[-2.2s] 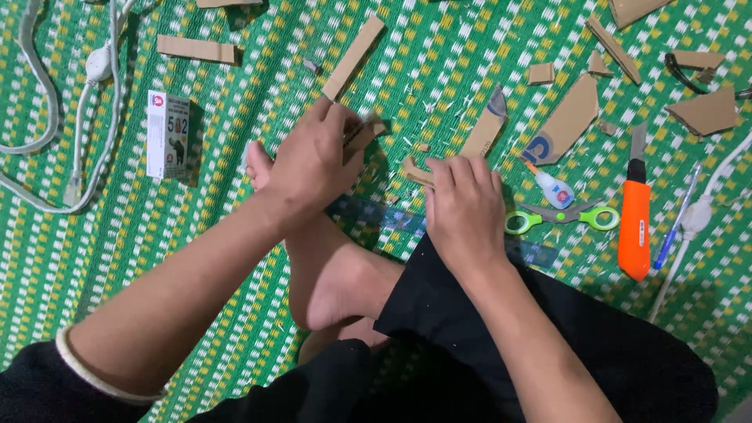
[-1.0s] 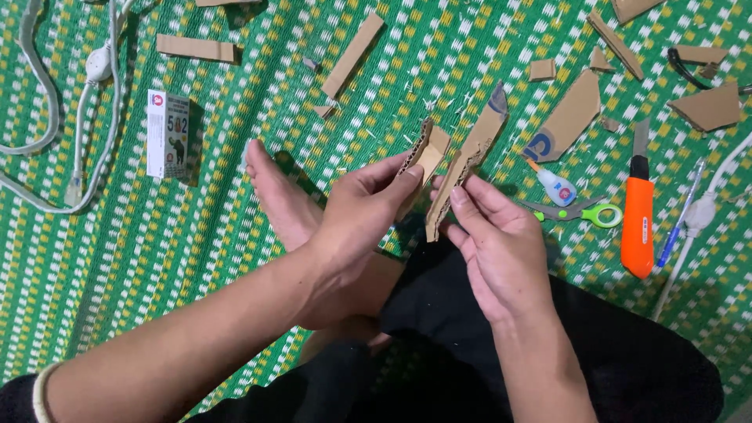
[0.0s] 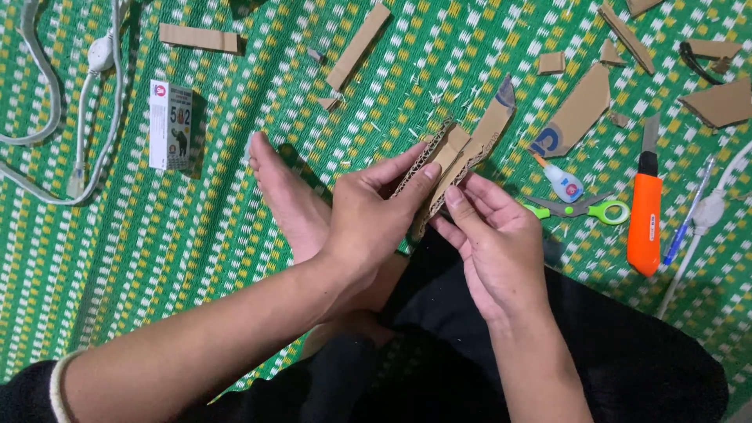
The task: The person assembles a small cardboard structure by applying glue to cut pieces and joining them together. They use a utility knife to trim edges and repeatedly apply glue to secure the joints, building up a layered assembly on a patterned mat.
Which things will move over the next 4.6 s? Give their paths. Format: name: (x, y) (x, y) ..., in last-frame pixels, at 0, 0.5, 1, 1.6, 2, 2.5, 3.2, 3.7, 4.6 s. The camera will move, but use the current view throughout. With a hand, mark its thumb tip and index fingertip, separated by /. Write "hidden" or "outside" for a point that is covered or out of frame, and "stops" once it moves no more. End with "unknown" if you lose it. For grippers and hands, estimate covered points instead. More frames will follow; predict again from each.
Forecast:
small cardboard channel assembly: (437, 156) (440, 157) (450, 161) (453, 167) (453, 169) (459, 175) (458, 173) (468, 181) (501, 204)
narrow cardboard side piece: (447, 188) (450, 186) (455, 190) (460, 193) (459, 192) (460, 195) (460, 193) hidden hidden
left hand: (431, 175)/(426, 150) (435, 177)/(431, 146) (431, 177)/(437, 163) (436, 186)/(434, 168) (436, 185)/(432, 165) (440, 189)/(435, 171) (447, 184)/(439, 162) (461, 187)/(449, 168) (487, 238)/(471, 198)
right hand: (455, 200)/(454, 177) (453, 199)/(458, 172) (460, 203)/(465, 175) (466, 204)/(464, 179) (465, 204)/(472, 178) (465, 205)/(467, 178) (461, 197)/(477, 178) (452, 187)/(474, 181) (514, 214)/(500, 186)

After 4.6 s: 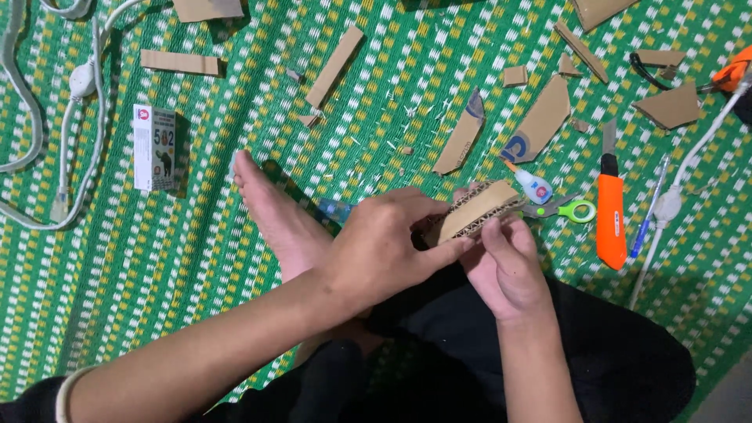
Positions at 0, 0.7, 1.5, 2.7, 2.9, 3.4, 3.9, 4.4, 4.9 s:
small cardboard channel assembly: (476, 211) (482, 212) (492, 201) (483, 204) (481, 203) (450, 189) (447, 188) (440, 186) (419, 185)
left hand: (463, 245)/(447, 207) (459, 243)/(445, 231) (461, 232)/(476, 203) (454, 234)/(459, 167) (457, 231)/(455, 165) (438, 200)/(440, 181) (432, 199)/(432, 185) (423, 194)/(424, 184) (429, 182)/(421, 192)
right hand: (488, 220)/(475, 194) (491, 227)/(485, 190) (494, 216)/(484, 186) (487, 214)/(482, 186) (493, 216)/(483, 178) (455, 201)/(465, 175) (453, 198)/(466, 175) (450, 198)/(454, 178) (502, 185)/(513, 167)

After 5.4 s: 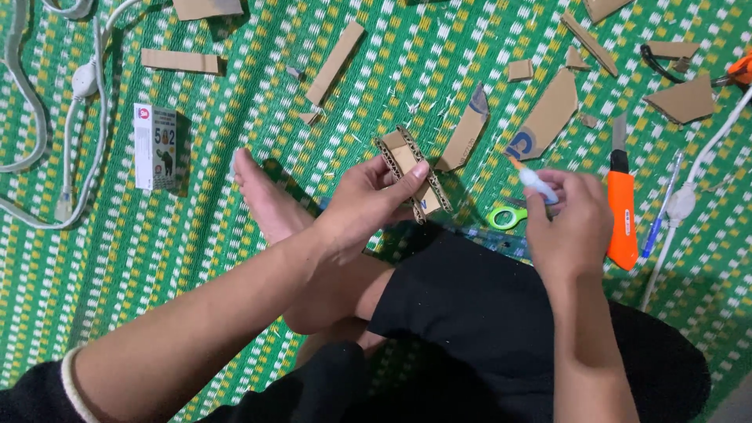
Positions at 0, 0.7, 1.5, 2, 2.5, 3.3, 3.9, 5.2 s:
small cardboard channel assembly: (412, 173) (393, 158) (400, 146) (401, 145) (402, 145) (401, 144) (401, 144) (437, 178)
small white glue bottle: (537, 184) (494, 215) (439, 192) (431, 189) (432, 189) (433, 196) (430, 181) (546, 179)
left hand: (424, 165)/(419, 169) (415, 165)/(388, 163) (412, 160)/(387, 151) (413, 159)/(388, 152) (409, 146)/(388, 146) (405, 145)/(386, 146) (406, 143)/(386, 145) (456, 177)/(432, 177)
right hand: (527, 197)/(542, 181) (488, 222)/(497, 206) (442, 190)/(451, 195) (430, 187)/(446, 196) (437, 189)/(447, 202) (434, 200)/(446, 213) (438, 183)/(443, 195) (458, 189)/(458, 178)

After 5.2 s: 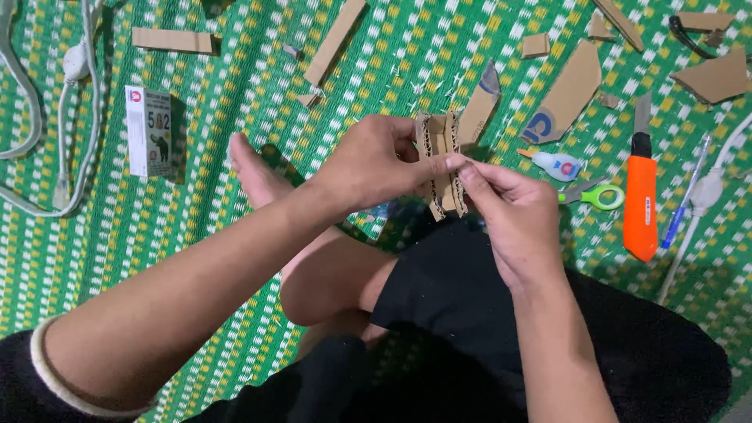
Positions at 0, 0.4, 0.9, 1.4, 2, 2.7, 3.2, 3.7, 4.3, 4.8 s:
small cardboard channel assembly: (441, 162) (443, 164) (454, 171) (453, 180) (449, 178) (432, 190) (436, 198) (437, 190) (441, 183) (440, 174)
left hand: (461, 161)/(436, 162) (462, 175)/(438, 163) (468, 195)/(443, 180) (446, 197)/(457, 156) (433, 188)/(442, 148) (427, 215)/(425, 173) (431, 228)/(429, 190) (426, 228)/(432, 199) (434, 213)/(423, 182) (423, 195)/(423, 155)
right hand: (464, 175)/(464, 162) (452, 193)/(461, 178) (444, 211)/(474, 172) (444, 225)/(470, 186) (448, 221)/(469, 181) (432, 217)/(459, 180) (423, 214)/(459, 166) (419, 200)/(452, 184) (435, 193)/(449, 168) (440, 192)/(445, 158)

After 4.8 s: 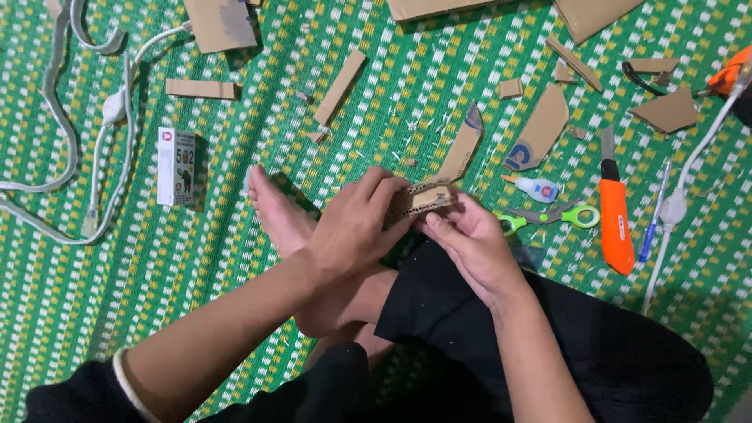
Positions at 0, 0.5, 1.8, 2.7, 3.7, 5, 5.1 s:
small cardboard channel assembly: (423, 200) (400, 159) (398, 131) (377, 113) (378, 115) (370, 143) (368, 143)
wide trapezoid cardboard piece with blue logo: (539, 127) (539, 127) (539, 127) (546, 126) (429, 152) (434, 129) (442, 135)
left hand: (408, 219)/(407, 184) (394, 181)/(383, 152) (367, 149)/(393, 68) (344, 108)/(334, 101) (378, 154)/(362, 91) (369, 163)/(376, 123) (365, 162)/(375, 124)
right hand: (423, 216)/(427, 186) (435, 211)/(434, 191) (425, 229)/(429, 220) (529, 141)/(583, 124) (418, 156)/(462, 155) (428, 149)/(447, 139) (432, 156)/(458, 133)

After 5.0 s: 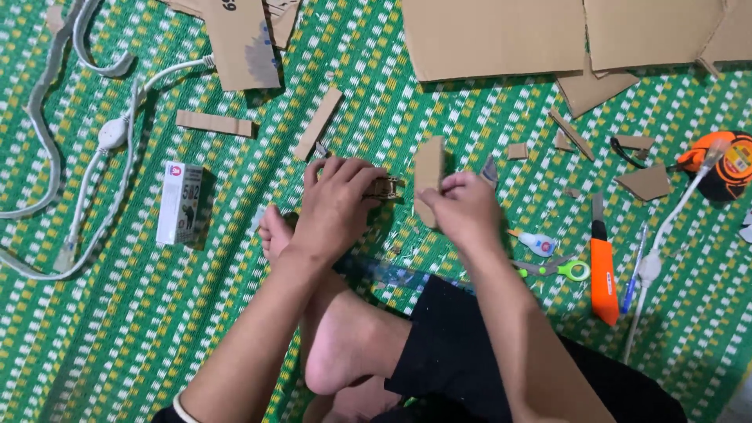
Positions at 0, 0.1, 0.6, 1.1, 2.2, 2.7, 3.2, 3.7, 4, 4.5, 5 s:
small cardboard channel assembly: (376, 188) (374, 188) (359, 188) (372, 193) (370, 198) (360, 192) (385, 190) (397, 216) (367, 187) (378, 192) hidden
wide trapezoid cardboard piece with blue logo: (429, 179) (436, 185) (458, 219) (448, 212) (441, 218) (443, 208) (440, 195) (440, 195) (440, 195) (440, 193) (424, 214)
left hand: (373, 206)/(385, 171) (369, 205)/(383, 172) (332, 210)/(337, 154) (364, 216)/(379, 160) (363, 222)/(375, 156) (342, 214)/(347, 154) (366, 192)/(346, 155) (393, 240)/(390, 211) (369, 213)/(354, 185) (399, 211)/(382, 175) (387, 186)/(386, 163)
right hand: (426, 197)/(441, 189) (431, 204)/(452, 185) (455, 235)/(467, 217) (454, 225)/(470, 208) (440, 229)/(452, 214) (457, 226)/(468, 213) (448, 206)/(455, 191) (402, 229)/(416, 203) (438, 228)/(465, 186) (430, 223)/(455, 198) (412, 245)/(441, 220)

